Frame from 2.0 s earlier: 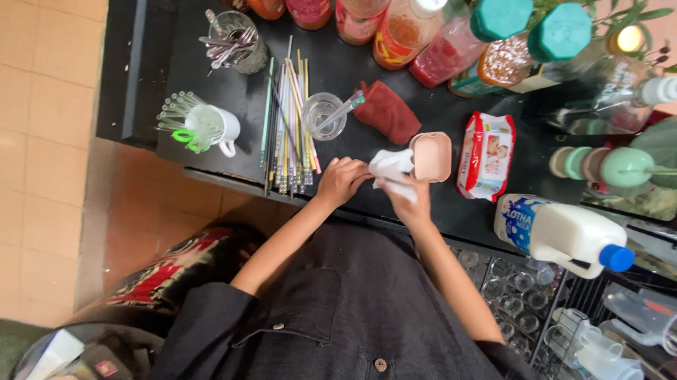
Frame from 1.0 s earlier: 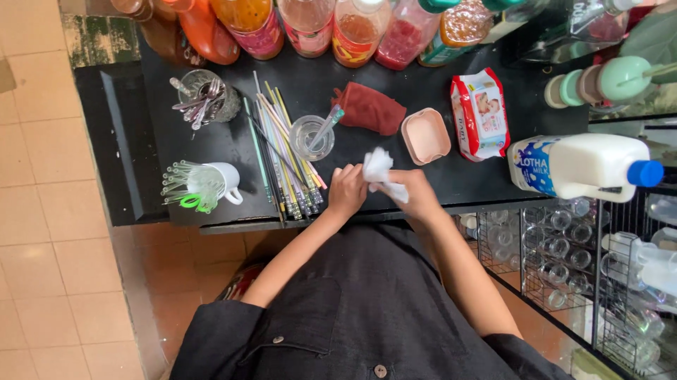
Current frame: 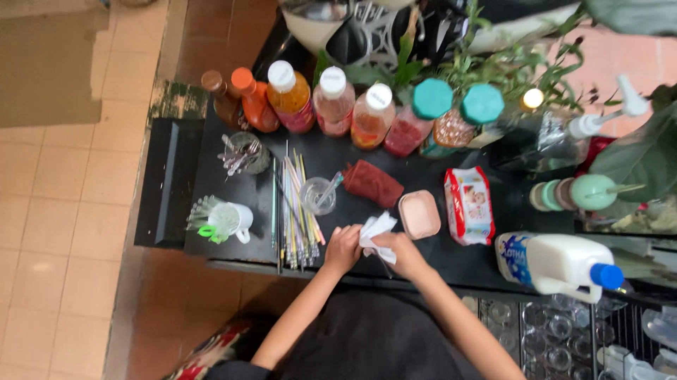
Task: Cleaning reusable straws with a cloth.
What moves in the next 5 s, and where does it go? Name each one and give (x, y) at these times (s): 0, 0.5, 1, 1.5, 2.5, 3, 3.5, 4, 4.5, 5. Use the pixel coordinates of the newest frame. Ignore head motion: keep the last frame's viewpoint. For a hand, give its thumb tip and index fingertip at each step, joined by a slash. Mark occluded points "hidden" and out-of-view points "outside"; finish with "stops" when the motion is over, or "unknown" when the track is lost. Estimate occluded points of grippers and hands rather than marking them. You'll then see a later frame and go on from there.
white wet wipe: (377, 234) (375, 223) (371, 224) (367, 223) (385, 219) (377, 226) (381, 218) (391, 225) (386, 223) (386, 219)
black straw: (365, 247) (363, 232) (358, 234) (358, 233) (369, 231) (363, 238) (364, 231) (369, 234) (369, 237) (370, 230)
right hand: (373, 253)/(368, 251) (366, 236)/(365, 229) (362, 237)/(362, 234) (358, 238)/(359, 235) (373, 237)/(371, 233) (367, 245)/(367, 236) (372, 239)/(372, 233) (380, 241)/(378, 236) (379, 242)/(373, 235) (371, 235)/(371, 230)

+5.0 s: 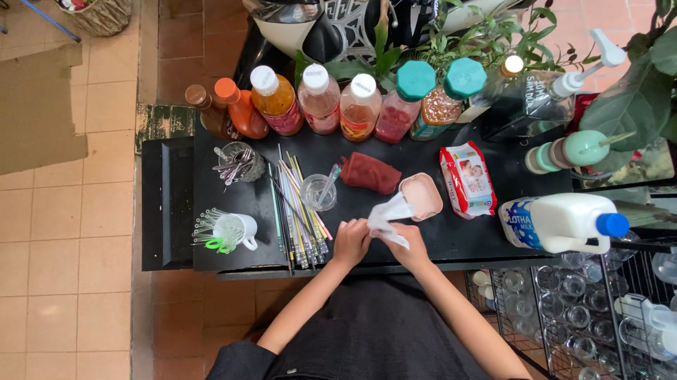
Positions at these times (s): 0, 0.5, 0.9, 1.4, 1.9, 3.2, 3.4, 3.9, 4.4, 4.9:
white wet wipe: (388, 218) (393, 218) (403, 210) (414, 205) (412, 206) (414, 219) (408, 223) (362, 227) (414, 209) (409, 211)
pale lilac straw: (327, 186) (327, 186) (327, 186) (327, 186) (327, 186) (332, 181) (319, 177) (325, 227) (382, 238) (384, 223)
left hand: (372, 235)/(373, 230) (374, 235)/(374, 231) (378, 235)/(376, 232) (382, 235)/(373, 231) (379, 231)/(375, 227) (339, 182)/(336, 165) (332, 175)/(327, 167) (263, 240)/(268, 238) (367, 246)/(370, 239) (379, 225)/(381, 219)
right hand: (376, 237)/(375, 232) (378, 234)/(379, 227) (386, 232)/(387, 227) (395, 226)/(398, 220) (400, 222)/(400, 217) (405, 232)/(403, 218) (400, 237)/(396, 226) (364, 249)/(362, 240) (410, 232)/(405, 221) (404, 232)/(401, 220)

